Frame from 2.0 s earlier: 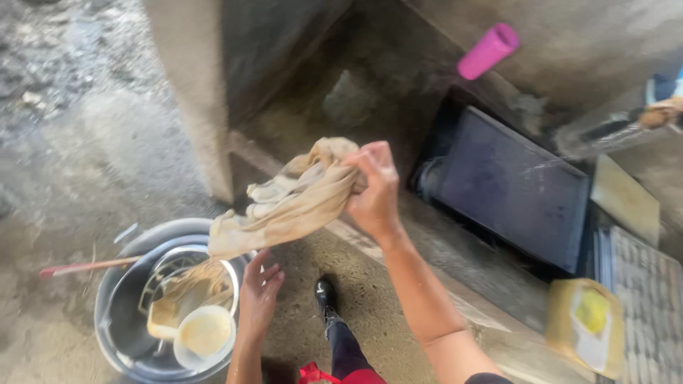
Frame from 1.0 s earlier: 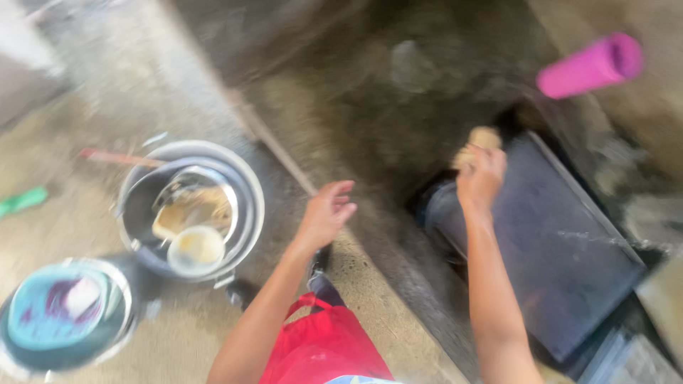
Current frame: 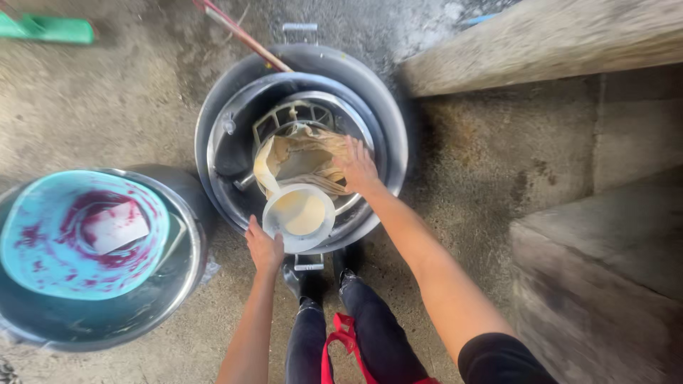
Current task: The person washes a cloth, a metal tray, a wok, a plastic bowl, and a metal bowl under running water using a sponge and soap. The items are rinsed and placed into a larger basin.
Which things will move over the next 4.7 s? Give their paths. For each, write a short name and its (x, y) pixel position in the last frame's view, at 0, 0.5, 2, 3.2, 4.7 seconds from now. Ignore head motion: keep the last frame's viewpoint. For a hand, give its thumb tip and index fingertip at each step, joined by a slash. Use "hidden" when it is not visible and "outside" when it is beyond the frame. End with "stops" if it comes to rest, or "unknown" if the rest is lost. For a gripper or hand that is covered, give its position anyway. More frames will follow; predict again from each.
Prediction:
stained beige cloth: (312, 156) (307, 162) outside outside hidden
white plastic bowl: (299, 217) (268, 232) (333, 160) stops
left hand: (279, 236)/(251, 218) (241, 253)/(228, 244) outside outside (338, 275)/(333, 259)
right hand: (348, 185)/(334, 159) (337, 179)/(332, 167) outside outside (331, 200)/(332, 198)

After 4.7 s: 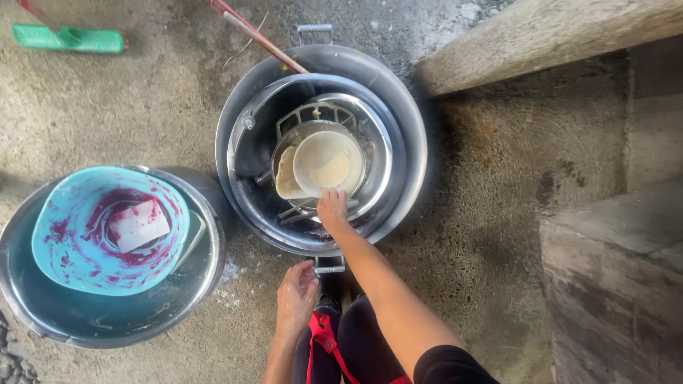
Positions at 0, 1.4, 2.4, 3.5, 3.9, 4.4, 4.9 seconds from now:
pastry brush with dark handle: (309, 215) outside outside outside outside outside outside
left hand: (315, 279)/(310, 262) outside outside outside outside outside outside
right hand: (319, 202)/(320, 199) outside outside outside outside outside outside

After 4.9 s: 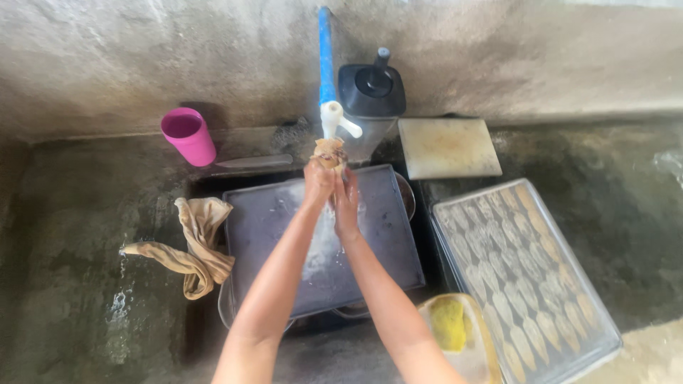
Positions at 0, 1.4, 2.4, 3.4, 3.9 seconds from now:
pastry brush with dark handle: (330, 179) (328, 192) (304, 153) (326, 222) (350, 246)
white plastic tap handle: (339, 118) (339, 118) (339, 118) (344, 118) (340, 95)
left hand: (332, 163)/(331, 159) (330, 198)/(336, 206) (309, 153)/(309, 143) (340, 204)/(347, 198) (352, 234)/(365, 235)
right hand: (337, 180)/(338, 169) (324, 172)/(319, 170) (328, 200)/(320, 188) (340, 145)/(341, 133) (446, 321)/(451, 304)

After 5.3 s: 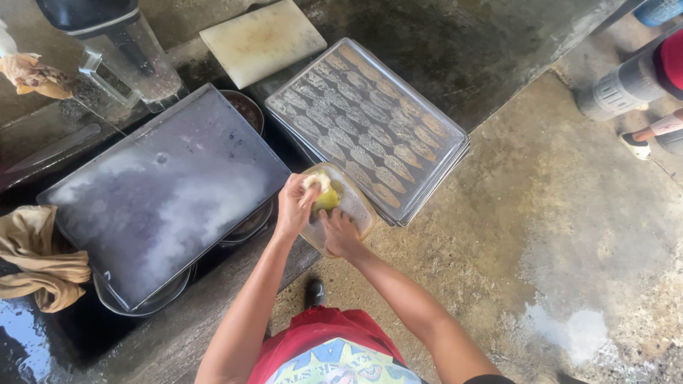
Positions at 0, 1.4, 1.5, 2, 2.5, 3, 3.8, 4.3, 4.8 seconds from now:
pastry brush with dark handle: (313, 188) (328, 186) (332, 186) (336, 187) (333, 187) (313, 184) (286, 188) (277, 193) (273, 198)
white soap bar: hidden (336, 178) (338, 178) (367, 173) (365, 171) (352, 187) (328, 218) (309, 205) (315, 231)
left hand: (317, 182)/(319, 186) (337, 186)/(341, 186) (339, 187)/(341, 188) (340, 200)/(336, 195) (333, 202)/(328, 193) (317, 170)/(325, 175) (273, 176)/(289, 171) (272, 179)/(283, 181) (263, 178)/(267, 177)
right hand: (330, 237)/(324, 209) (339, 175)/(339, 153) (344, 170)/(340, 152) (379, 162)/(365, 162) (366, 165)/(364, 164) (357, 175)/(355, 175) (318, 221)/(320, 219) (300, 208)/(301, 198) (316, 205)/(326, 177)

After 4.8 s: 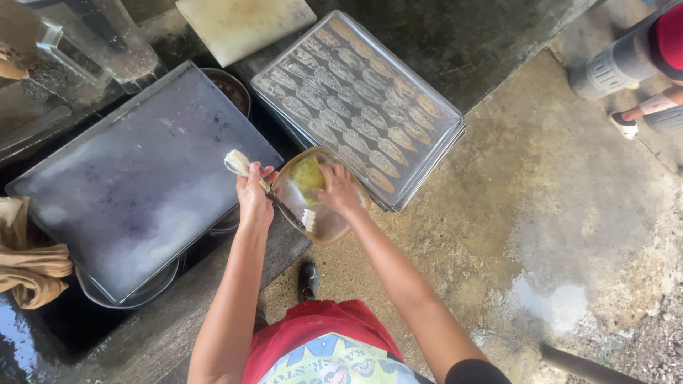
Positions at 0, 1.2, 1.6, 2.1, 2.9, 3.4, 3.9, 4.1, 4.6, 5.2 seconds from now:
pastry brush with dark handle: (264, 187) (272, 188) (303, 206) (306, 169) (305, 187) (305, 188) (300, 189) (297, 187) hidden hidden
yellow sponge: (309, 177) (314, 163) (314, 161) (315, 171) (323, 185) (327, 192) (327, 192) (321, 190) (321, 186) (292, 187)
left hand: (253, 166)/(257, 165) (273, 183)/(269, 169) (301, 157)/(304, 153) (308, 190)/(300, 187) (305, 206)/(301, 177) (302, 199)/(302, 187) (298, 201)/(297, 189) (297, 199)/(296, 189) (302, 195)/(304, 181) (223, 218)/(221, 199)
right hand: (308, 193)/(319, 164) (306, 171)/(304, 161) (302, 180)/(302, 145) (318, 188)/(323, 158) (314, 198)/(311, 179) (323, 147)/(320, 146) (290, 157)/(289, 159) (309, 170)/(311, 173) (336, 193)/(326, 173) (294, 202)/(289, 172)

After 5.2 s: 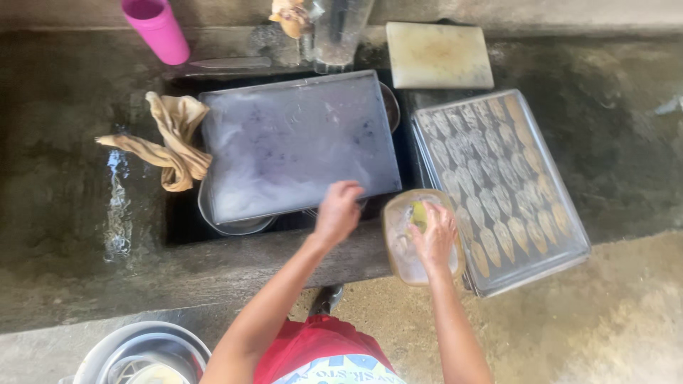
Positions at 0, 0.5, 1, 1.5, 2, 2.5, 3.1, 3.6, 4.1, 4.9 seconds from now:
stained beige cloth: (173, 145) (173, 145) (173, 145) (173, 145) (173, 145) (173, 145) (173, 145) (173, 145) (173, 145) (185, 125)
yellow sponge: (419, 215) (431, 227) stops
dark metal baking tray: (297, 146) (303, 142) (300, 144) (305, 145) (306, 145) (297, 125) (292, 126) (296, 154) (306, 147) (303, 141)
left hand: (350, 205)/(360, 191) (205, 181)/(198, 157) (221, 203)/(217, 185) (215, 204)/(217, 184) (225, 199)/(222, 193) (212, 173)/(182, 148) (209, 159)/(214, 153) (229, 158)/(228, 159) (232, 153)/(222, 140) (206, 159)/(198, 137)
right hand: (409, 227)/(422, 201) (287, 211)/(280, 203) (309, 207)/(304, 202) (309, 203)/(305, 203) (305, 195)/(297, 194) (298, 138)/(296, 143) (307, 50)/(300, 56) (363, 143)/(368, 125) (358, 147)/(373, 129) (198, 139)/(196, 117)

